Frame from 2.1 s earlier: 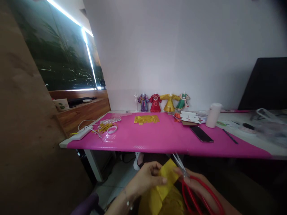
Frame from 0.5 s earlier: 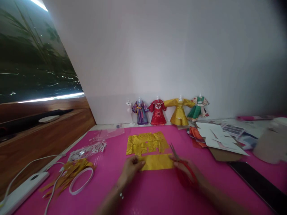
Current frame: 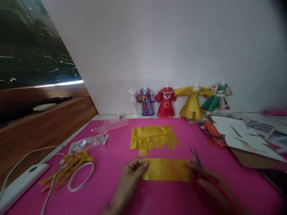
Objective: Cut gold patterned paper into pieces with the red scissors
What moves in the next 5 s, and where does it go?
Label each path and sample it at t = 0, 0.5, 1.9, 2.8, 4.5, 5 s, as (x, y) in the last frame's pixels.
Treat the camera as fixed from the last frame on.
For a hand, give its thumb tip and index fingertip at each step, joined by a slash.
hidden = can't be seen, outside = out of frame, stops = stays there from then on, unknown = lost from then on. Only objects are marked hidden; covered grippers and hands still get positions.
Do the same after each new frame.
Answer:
red-handled scissors: (206, 180) (206, 178) hidden (197, 170) (202, 171) (204, 172)
gold patterned paper strip: (168, 170) (168, 169) (167, 162) (166, 162) (161, 144) (159, 146)
left hand: (147, 162)/(145, 170) (152, 162)/(148, 170) (148, 165)/(153, 160) (145, 167)/(154, 158) (177, 174)/(172, 155) (153, 170)/(157, 173)

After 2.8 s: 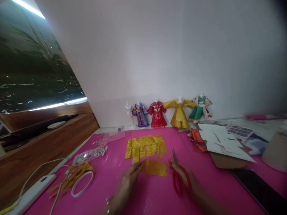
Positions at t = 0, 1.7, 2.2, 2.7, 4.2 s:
red-handled scissors: (179, 173) (180, 173) (181, 174) (181, 173) (178, 182)
gold patterned paper strip: (154, 168) (150, 152) (148, 154) (148, 154) (155, 170)
left hand: (135, 173)/(144, 164) (161, 177)/(159, 162) (142, 175)/(145, 177) (140, 156)/(138, 158) (160, 176)/(159, 167)
right hand: (172, 164)/(168, 161) (174, 162)/(167, 164) (171, 170)/(169, 164) (172, 169)/(169, 163) (170, 187)/(162, 179)

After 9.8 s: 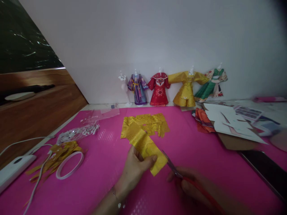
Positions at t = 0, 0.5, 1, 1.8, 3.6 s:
left hand: (158, 155)/(150, 141) (158, 156)/(147, 135) (157, 156)/(149, 137) (157, 155)/(147, 134) (157, 153)/(147, 139)

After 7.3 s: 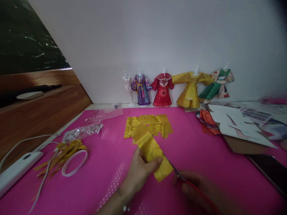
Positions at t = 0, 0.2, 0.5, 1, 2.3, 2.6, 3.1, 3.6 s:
right hand: (177, 184)/(176, 193) (178, 182)/(175, 190) (179, 183)/(176, 192) (176, 183)/(179, 197) (177, 185)/(176, 198) (177, 185)/(180, 198) (177, 185)/(175, 199) (178, 186)/(170, 193)

